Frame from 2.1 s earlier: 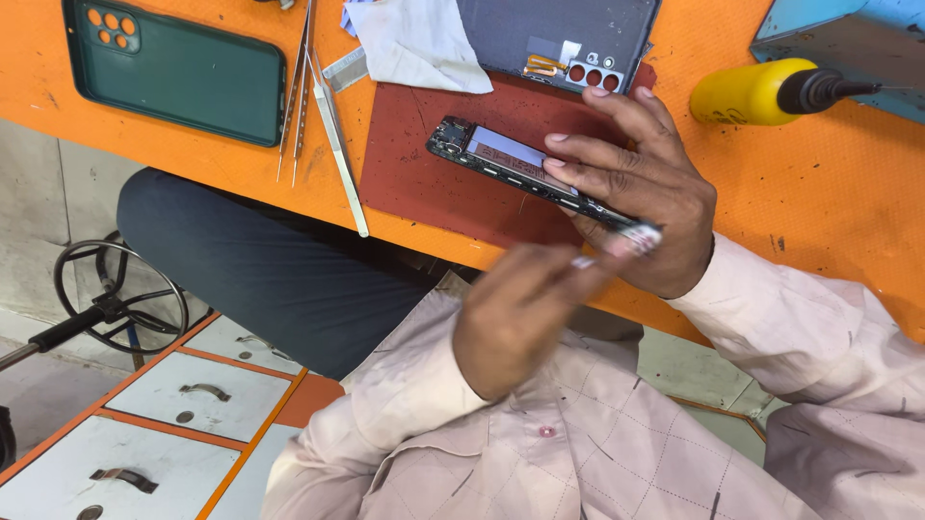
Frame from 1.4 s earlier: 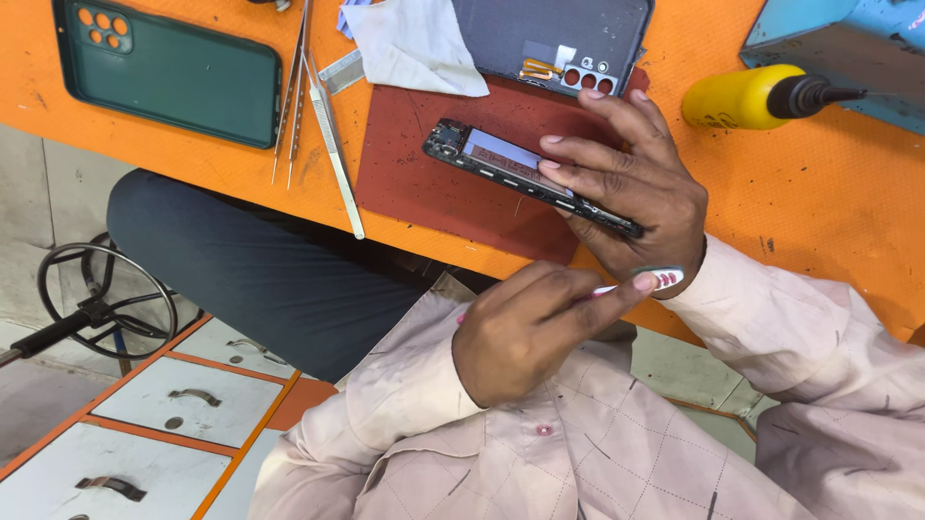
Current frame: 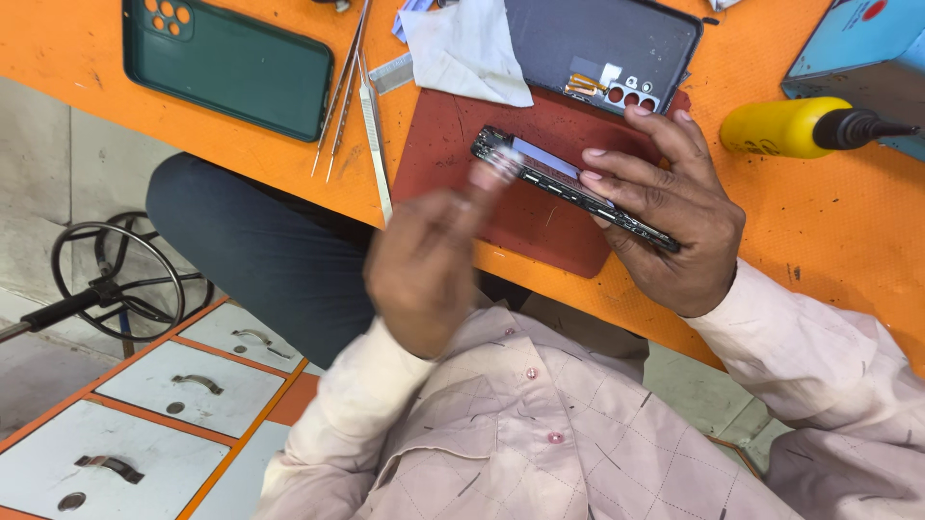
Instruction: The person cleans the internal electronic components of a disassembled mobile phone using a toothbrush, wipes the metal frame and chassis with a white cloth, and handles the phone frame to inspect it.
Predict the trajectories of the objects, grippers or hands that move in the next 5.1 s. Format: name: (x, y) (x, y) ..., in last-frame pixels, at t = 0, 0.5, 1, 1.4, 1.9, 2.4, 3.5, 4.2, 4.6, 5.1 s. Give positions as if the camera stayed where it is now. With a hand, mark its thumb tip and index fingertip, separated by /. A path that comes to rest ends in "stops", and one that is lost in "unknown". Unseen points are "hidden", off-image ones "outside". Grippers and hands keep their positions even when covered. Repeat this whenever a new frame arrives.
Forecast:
pink and white toothbrush: (470, 199) (535, 235) (576, 260) (528, 228) (530, 129) (569, 154) (537, 273) (454, 178) (532, 300) (437, 189)
disassembled phone frame: (572, 185) (567, 183) (567, 189) (587, 200) (622, 211) (623, 240) (600, 233) (608, 242) (599, 242) (601, 249)
left hand: (474, 216)/(491, 182) (546, 252)/(557, 228) (568, 291)/(615, 246) (537, 225)/(603, 186) (545, 161)/(530, 80) (577, 167)/(573, 99) (547, 304)/(583, 272) (464, 201)/(495, 164) (530, 315)/(575, 301) (469, 217)/(485, 200)
right hand: (589, 211)/(587, 180) (588, 219)/(584, 184) (592, 222)/(588, 186) (598, 213)/(596, 187) (600, 255)/(631, 188) (581, 197)/(619, 141) (570, 224)/(589, 165) (582, 193)/(588, 161) (568, 236)/(587, 173) (568, 209)/(579, 172)

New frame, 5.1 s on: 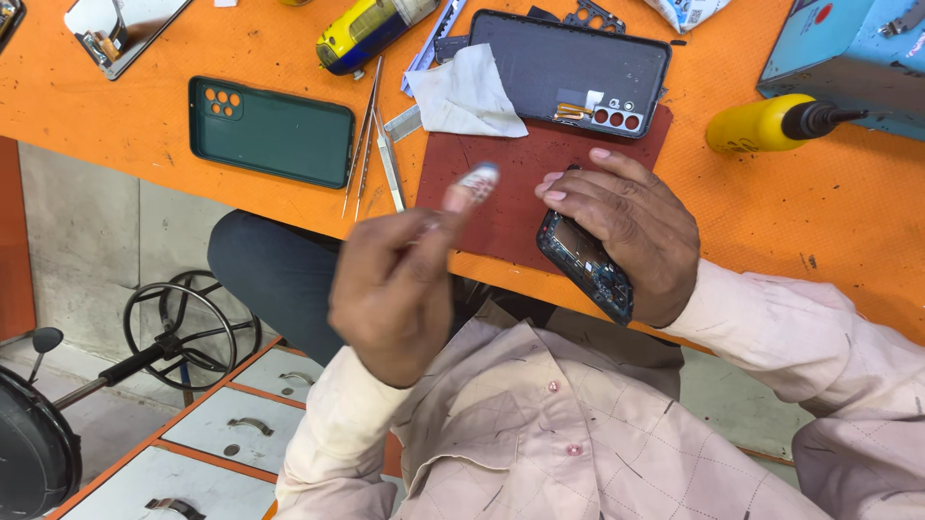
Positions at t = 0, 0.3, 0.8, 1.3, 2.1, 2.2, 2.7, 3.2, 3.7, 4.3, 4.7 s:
pink and white toothbrush: (434, 224) (469, 252) (572, 385) (428, 295) (463, 311) (437, 274) (461, 280) (483, 284) (528, 326) (528, 322) (510, 335)
disassembled phone frame: (590, 260) (589, 260) (574, 257) (553, 245) (549, 247) (549, 248) (567, 252) (574, 253) (573, 246) (572, 246) (598, 240)
left hand: (466, 245)/(474, 229) (514, 298)/(520, 283) (587, 399)/(627, 386) (447, 309)/(458, 283) (468, 330)/(481, 300) (470, 310)/(490, 283) (476, 288)/(493, 259) (518, 331)/(530, 295) (547, 333)/(565, 305) (547, 339)/(570, 313) (545, 376)/(565, 355)
right hand: (556, 227)/(558, 194) (553, 225)/(558, 192) (541, 227)/(543, 198) (550, 215)/(537, 192) (546, 220)/(534, 195) (547, 218)/(534, 195) (537, 225)/(541, 186) (536, 245)/(548, 185) (549, 219)/(543, 183) (550, 221)/(546, 184) (579, 209)/(569, 183)

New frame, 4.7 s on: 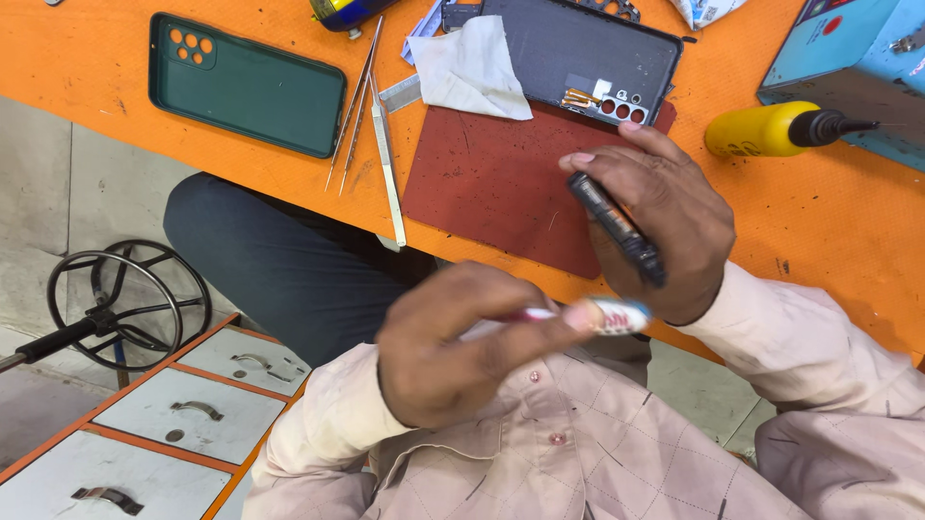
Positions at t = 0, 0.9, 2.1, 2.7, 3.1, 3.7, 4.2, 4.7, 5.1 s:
pink and white toothbrush: (529, 315) (469, 224) (463, 216) (460, 196) (466, 225) (496, 220) (495, 217) (469, 198) (456, 191)
disassembled phone frame: (616, 227) (629, 219) (584, 246) (582, 242) (585, 258) (601, 242) (589, 227) (576, 220) (568, 219)
left hand: (557, 360)/(595, 336) (486, 237)/(564, 178) (460, 222)/(482, 177) (469, 213)/(478, 168) (491, 221)/(501, 169) (527, 218)/(530, 164) (525, 212)/(527, 167) (483, 205)/(480, 153) (466, 205)/(461, 153)
right hand: (597, 194)/(594, 165) (574, 203)/(581, 171) (585, 220)/(535, 235) (581, 211)/(537, 232) (572, 225)/(533, 237) (585, 215)/(551, 180) (586, 212)/(598, 125) (573, 210)/(579, 154) (566, 202)/(541, 178)

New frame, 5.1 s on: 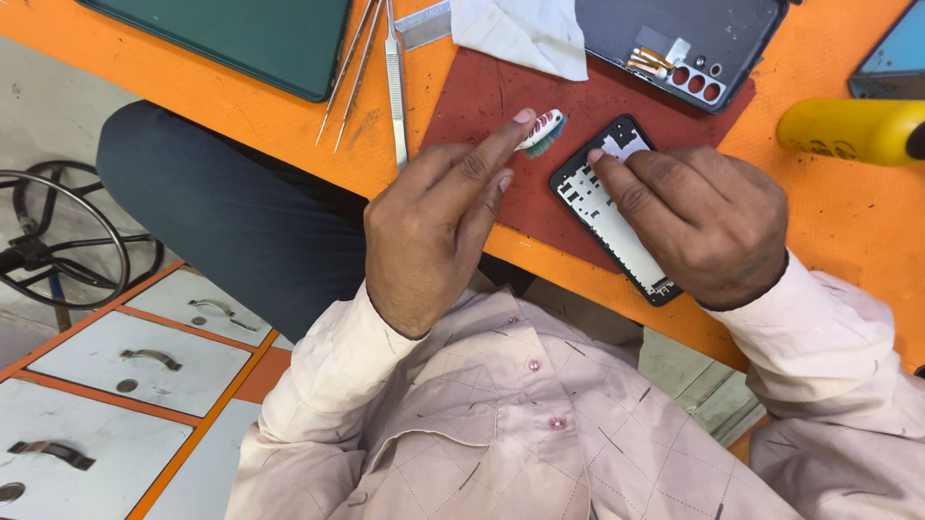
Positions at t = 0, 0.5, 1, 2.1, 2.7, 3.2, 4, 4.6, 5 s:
pink and white toothbrush: (499, 162) (513, 156) (542, 157) (529, 151) (498, 207) (484, 215) (497, 197) (541, 144) (537, 142)
disassembled phone frame: (624, 209) (627, 203) (626, 204) (633, 207) (639, 206) (632, 205) (628, 209) (626, 210) (646, 207)
left hand: (504, 179)/(516, 116) (499, 191)/(540, 112) (520, 185)/(592, 124) (517, 183)/(596, 122) (491, 226)/(548, 165) (485, 245)/(534, 178) (489, 216)/(556, 148) (537, 172)/(613, 106) (516, 168)/(582, 102)
right hand: (624, 189)/(601, 158) (615, 185)/(594, 147) (620, 186)/(596, 148) (619, 191)/(594, 150) (616, 187)/(599, 147) (611, 181)/(592, 146) (609, 189)/(589, 150) (615, 192)/(591, 154) (670, 143)/(672, 116)

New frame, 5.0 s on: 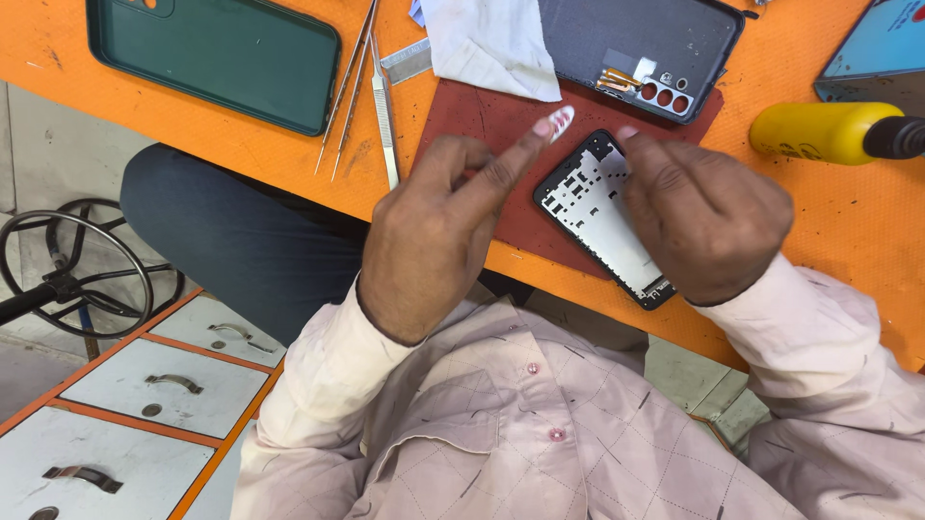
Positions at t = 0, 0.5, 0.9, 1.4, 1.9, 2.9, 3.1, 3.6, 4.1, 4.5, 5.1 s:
pink and white toothbrush: (503, 163) (535, 145) (560, 138) (536, 161) (542, 154) (462, 233) (487, 210) (457, 232) (441, 179) (515, 149) (548, 180)
disassembled phone frame: (616, 217) (615, 219) (619, 212) (613, 209) (612, 214) (609, 209) (612, 206) (611, 203) (612, 210) (656, 222) (657, 230)
left hand: (488, 188)/(538, 124) (533, 170)/(594, 104) (541, 165)/(619, 94) (521, 177)/(606, 115) (530, 177)/(610, 115) (465, 255)/(515, 193) (490, 230)/(537, 172) (464, 261)/(516, 192) (434, 216)/(463, 148) (504, 201)/(555, 147) (554, 202)/(596, 164)
right hand: (634, 155)/(630, 130) (600, 187)/(635, 139) (572, 236)/(649, 180) (566, 232)/(635, 184) (566, 235)/(632, 186) (567, 234)/(635, 188) (569, 233)/(636, 192) (571, 232)/(643, 194) (577, 236)/(640, 176) (723, 199)/(620, 146) (715, 214)/(624, 159)

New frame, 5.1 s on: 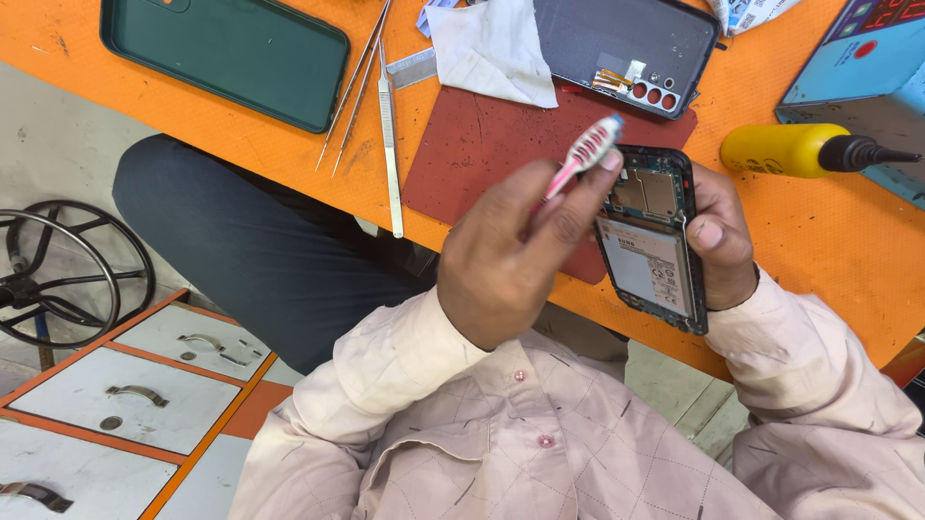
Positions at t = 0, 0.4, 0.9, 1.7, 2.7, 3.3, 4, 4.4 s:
pink and white toothbrush: (556, 185) (499, 152) (500, 167) (487, 142) (487, 142) (532, 163) (548, 259) (507, 226)
disassembled phone frame: (649, 237) (657, 214) (668, 193) (669, 182) (677, 181) (683, 161) (674, 153) (667, 158)
left hand: (561, 205)/(607, 168) (502, 179)/(496, 103) (497, 174)/(548, 127) (529, 217)/(559, 174) (552, 273)/(560, 242) (500, 208)/(533, 157) (535, 276)/(600, 242) (502, 234)/(552, 202)
right hand: (703, 221)/(617, 173) (746, 188)/(614, 160) (770, 156)/(631, 132) (770, 142)/(627, 130) (771, 141)/(646, 114) (779, 124)/(656, 105) (755, 110)/(648, 98) (750, 111)/(651, 103)

